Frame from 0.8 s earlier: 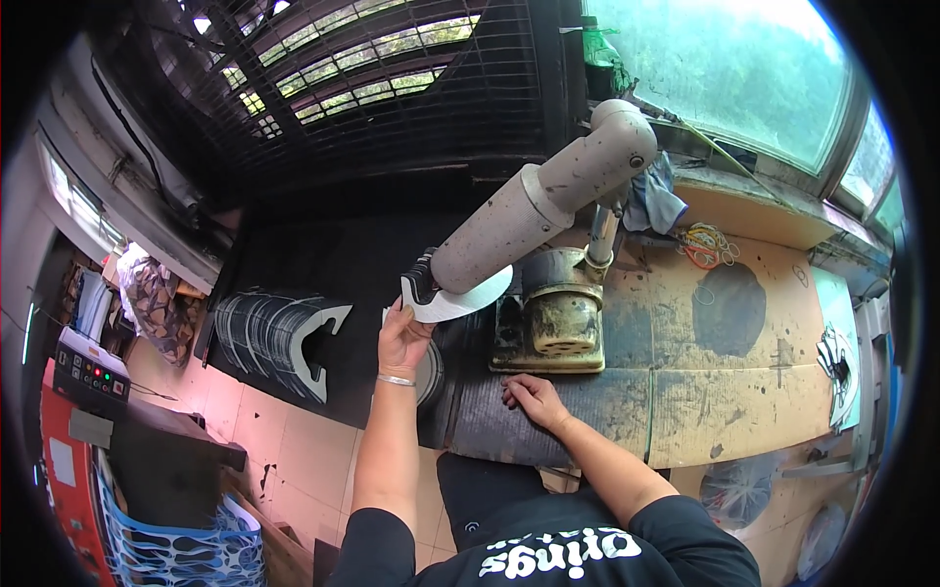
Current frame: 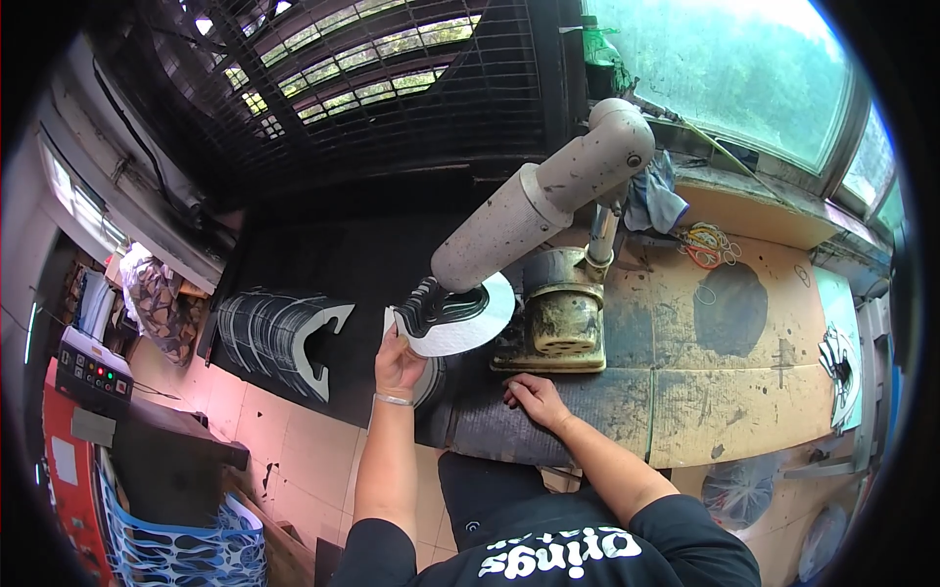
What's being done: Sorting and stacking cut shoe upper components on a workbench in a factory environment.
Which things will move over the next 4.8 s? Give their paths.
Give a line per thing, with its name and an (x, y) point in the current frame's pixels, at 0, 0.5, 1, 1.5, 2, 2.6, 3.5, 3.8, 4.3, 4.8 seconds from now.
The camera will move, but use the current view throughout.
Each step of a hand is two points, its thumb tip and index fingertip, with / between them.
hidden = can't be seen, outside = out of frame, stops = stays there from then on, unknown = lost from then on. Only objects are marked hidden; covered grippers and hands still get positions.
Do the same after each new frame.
stack of U-shaped grey shoe upper pieces: (457, 318) (435, 290) (442, 289) (467, 303) (478, 355) (518, 400) (424, 362) (418, 360) (419, 363) (415, 373)
left hand: (404, 337)/(412, 307) (409, 301)/(406, 280) (415, 298)/(410, 276) (410, 319)/(408, 292) (415, 392)/(415, 360) (481, 469)/(485, 461) (379, 440)/(375, 410) (374, 419)/(377, 404) (417, 348)/(417, 374) (432, 352)/(445, 372)

